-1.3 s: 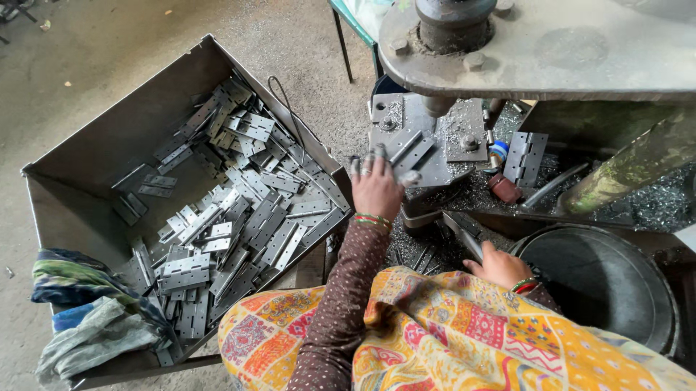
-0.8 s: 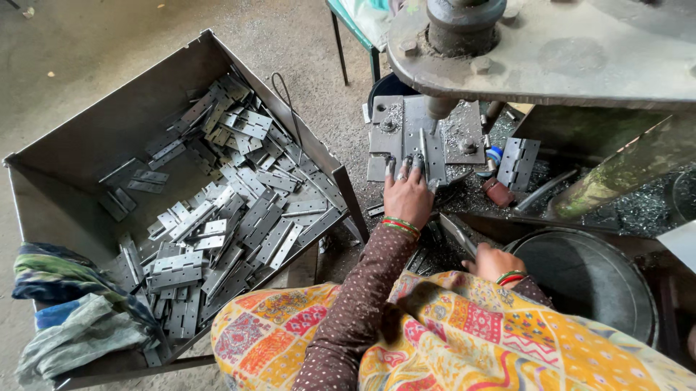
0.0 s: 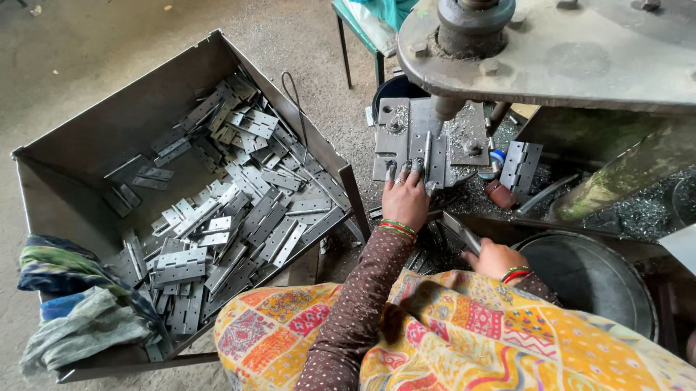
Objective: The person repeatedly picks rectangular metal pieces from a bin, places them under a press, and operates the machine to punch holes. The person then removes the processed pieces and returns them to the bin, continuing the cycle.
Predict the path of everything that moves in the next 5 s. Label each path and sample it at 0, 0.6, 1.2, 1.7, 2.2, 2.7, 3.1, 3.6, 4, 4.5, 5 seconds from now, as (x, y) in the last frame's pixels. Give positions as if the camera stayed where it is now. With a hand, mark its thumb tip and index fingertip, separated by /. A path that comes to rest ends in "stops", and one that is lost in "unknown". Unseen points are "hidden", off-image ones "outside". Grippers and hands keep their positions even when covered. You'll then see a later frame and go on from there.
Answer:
steel butt hinge: (427, 155) (426, 152) (426, 140) (428, 122) (422, 114) stops
steel butt hinge: (284, 242) (284, 242) (284, 242) (284, 242) (284, 242) (284, 242) (290, 230) (292, 219) (301, 223) (301, 229) (340, 143)
metal press lever handle: (467, 237) (467, 237) (465, 243) (462, 245) (461, 248) (477, 241) (482, 244) (478, 240) (477, 240) (472, 237) (463, 236)
left hand: (429, 188)/(420, 182) (423, 183)/(420, 180) (424, 173)/(421, 170) (426, 167)/(424, 168) (417, 151)/(419, 156) (313, 197)/(302, 189) (303, 233)/(291, 217) (291, 224)/(283, 216) (302, 225)/(281, 219) (302, 231)/(284, 223) (339, 159)/(340, 138)
right hand: (467, 258)/(487, 255) (466, 259)/(487, 253) (463, 266)/(482, 264) (464, 270)/(476, 270) (465, 267)/(483, 269) (477, 267)/(496, 269) (480, 269)/(503, 275) (476, 264)/(497, 270) (475, 264)/(497, 269) (470, 262)/(490, 265) (464, 260)/(484, 261)

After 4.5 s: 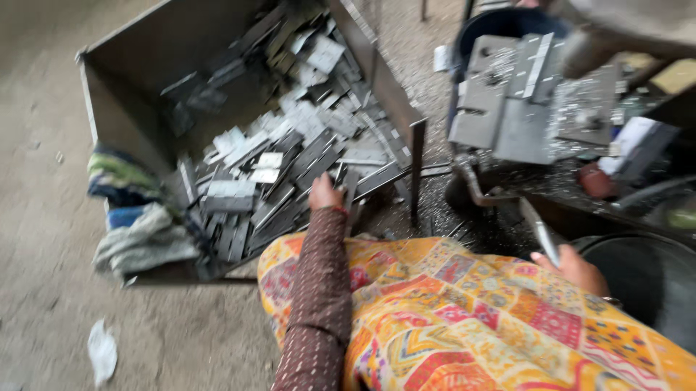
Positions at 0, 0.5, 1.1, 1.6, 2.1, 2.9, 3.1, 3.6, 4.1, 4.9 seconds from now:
steel butt hinge: (346, 187) (427, 98) (525, 140) (525, 126) (524, 119) (523, 102) (526, 101) (530, 85) (529, 76) (536, 145)
metal press lever handle: (542, 231) (531, 228) (531, 226) (527, 225) (529, 221) (525, 224) (519, 230) (519, 227) (526, 224) (526, 223)
left hand: (346, 189)/(328, 177) (417, 117)/(425, 91) (511, 185)/(507, 146) (519, 164)/(505, 146) (509, 154)/(503, 144) (507, 140)/(502, 130) (505, 141)/(500, 135) (506, 128)/(503, 127) (502, 122)/(507, 119) (505, 181)/(513, 157)
right hand: (534, 258)/(555, 265) (527, 255)/(549, 259) (525, 256)/(555, 248) (520, 256)/(546, 247) (525, 249)/(549, 240) (521, 254)/(543, 250) (513, 259)/(530, 254) (515, 254)/(537, 252) (523, 252)/(548, 249) (520, 249)/(546, 248)

